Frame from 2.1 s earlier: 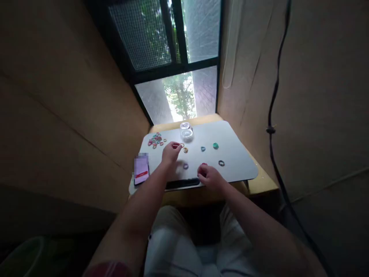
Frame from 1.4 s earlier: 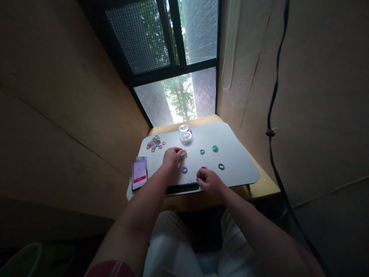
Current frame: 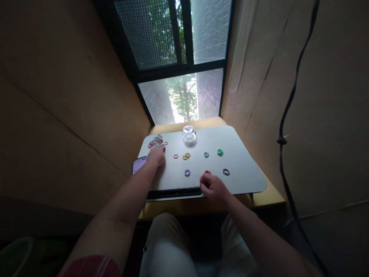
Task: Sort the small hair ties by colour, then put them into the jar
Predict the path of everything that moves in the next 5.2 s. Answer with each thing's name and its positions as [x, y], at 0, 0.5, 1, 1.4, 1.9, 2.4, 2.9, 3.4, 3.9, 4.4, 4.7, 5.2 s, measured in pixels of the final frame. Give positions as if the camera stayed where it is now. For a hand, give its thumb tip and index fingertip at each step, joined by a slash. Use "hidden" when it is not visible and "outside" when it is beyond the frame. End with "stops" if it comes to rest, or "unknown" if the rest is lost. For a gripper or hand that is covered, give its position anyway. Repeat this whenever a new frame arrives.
left hand: [165, 150]/[167, 148] [175, 153]/[177, 151] [190, 155]/[192, 155] [188, 154]/[188, 151] [180, 157]/[180, 155] [188, 157]/[188, 158] [190, 151]/[190, 152] [187, 154]/[189, 154] [198, 183]/[198, 180] [195, 185]/[196, 186] [196, 183]/[198, 181] [198, 183]/[197, 185]

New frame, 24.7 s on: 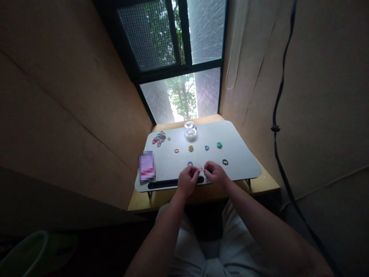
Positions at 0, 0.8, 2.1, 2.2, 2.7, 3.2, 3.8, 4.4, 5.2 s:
pink hair tie: [201, 170] [175, 151] [176, 151] [176, 151] [176, 151] [176, 151] [176, 151] [174, 151] [199, 156]
pink hair tie: hidden hidden [157, 143] [158, 143] [156, 137] [187, 160] [199, 171] [211, 165] [227, 157]
left hand: [200, 170]/[199, 174] [175, 149]/[174, 151] [159, 144]/[158, 142] [160, 143]/[158, 142] [157, 138]/[156, 137] [187, 160]/[186, 161] [198, 171]/[197, 172] [176, 154]/[175, 148] [198, 157]/[199, 157]
right hand: [204, 171]/[206, 173] [204, 171]/[206, 173] [203, 172]/[205, 174] [203, 173]/[205, 174] [203, 172]/[205, 174] [202, 170]/[200, 167] [201, 171]/[202, 172] [202, 177]/[202, 178] [226, 157]/[229, 160]

